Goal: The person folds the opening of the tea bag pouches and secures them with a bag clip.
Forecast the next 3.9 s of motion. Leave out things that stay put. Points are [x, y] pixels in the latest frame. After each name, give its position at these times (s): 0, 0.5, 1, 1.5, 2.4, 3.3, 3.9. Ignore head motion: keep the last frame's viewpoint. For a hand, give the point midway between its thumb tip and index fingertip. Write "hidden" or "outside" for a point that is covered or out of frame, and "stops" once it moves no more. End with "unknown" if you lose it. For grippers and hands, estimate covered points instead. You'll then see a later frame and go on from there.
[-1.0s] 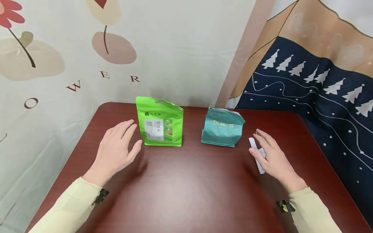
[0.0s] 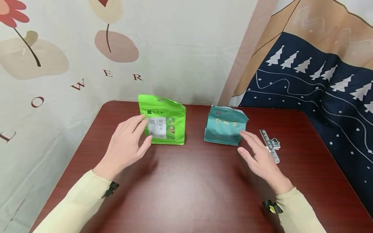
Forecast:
left hand: [143, 127] [147, 123] [150, 120] [153, 116] [154, 106] [164, 103] [165, 103]
right hand: [234, 141] [224, 138] [216, 136] [210, 132] [199, 127] [191, 122] [184, 116]

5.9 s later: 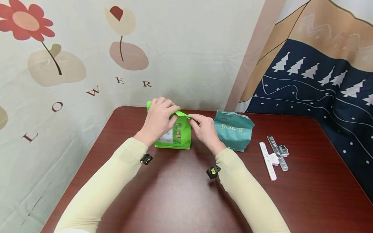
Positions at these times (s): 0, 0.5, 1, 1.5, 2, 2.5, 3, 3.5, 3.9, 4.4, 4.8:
left hand: [172, 111] [176, 115] [177, 117] [176, 115] [176, 116] [175, 118] [173, 116] [174, 116] [175, 116] [174, 117] [168, 114]

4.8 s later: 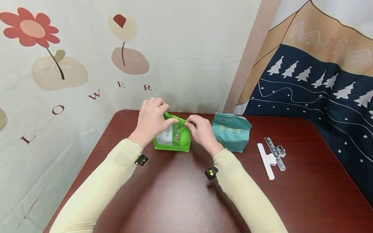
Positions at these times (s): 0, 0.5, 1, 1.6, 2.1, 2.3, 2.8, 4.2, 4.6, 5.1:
right hand: [180, 124] [181, 124] [187, 124] [198, 138] [208, 143] [211, 144] [220, 146] [247, 149] [253, 151] [259, 152]

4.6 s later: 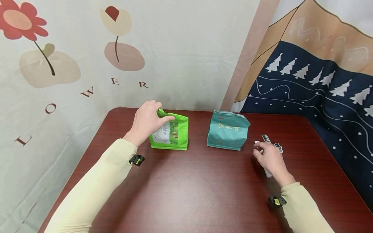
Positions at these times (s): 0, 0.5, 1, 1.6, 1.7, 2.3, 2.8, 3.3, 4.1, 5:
pale lilac bag clip: [265, 168] [265, 168] [265, 168] [265, 168] [265, 168] [262, 156] [259, 156] [260, 157] [258, 150] [257, 137]
right hand: [251, 149] [257, 150] [261, 153] [265, 154] [265, 155] [265, 157] [264, 156] [264, 154] [266, 148] [269, 134]

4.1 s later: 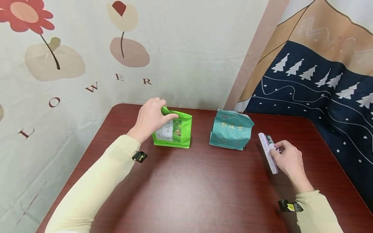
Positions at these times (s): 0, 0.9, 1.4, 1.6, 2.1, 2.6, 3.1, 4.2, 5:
pale lilac bag clip: [269, 152] [272, 138] [265, 136] [262, 135] [256, 134] [249, 133] [238, 131] [219, 129] [210, 125]
left hand: [164, 116] [164, 117] [164, 117] [164, 116] [164, 117] [164, 117] [166, 116] [172, 113] [172, 114]
right hand: [269, 149] [273, 135] [265, 133] [262, 133] [255, 132] [247, 130] [237, 128] [218, 128] [207, 123]

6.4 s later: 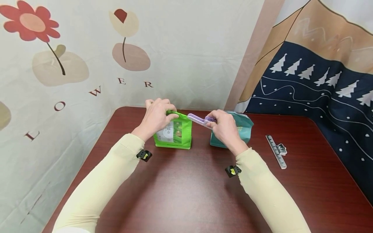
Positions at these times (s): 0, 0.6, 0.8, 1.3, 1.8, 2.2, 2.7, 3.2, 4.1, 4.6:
pale lilac bag clip: [204, 122] [201, 121] [201, 121] [196, 120] [197, 119] [196, 119] [194, 119] [194, 119] [191, 119] [189, 119]
left hand: [172, 116] [173, 114] [173, 114] [173, 113] [171, 113] [172, 112] [172, 113] [170, 112] [164, 110] [164, 110]
right hand: [201, 121] [198, 120] [198, 120] [193, 119] [194, 118] [194, 118] [191, 117] [191, 117] [188, 117] [186, 117]

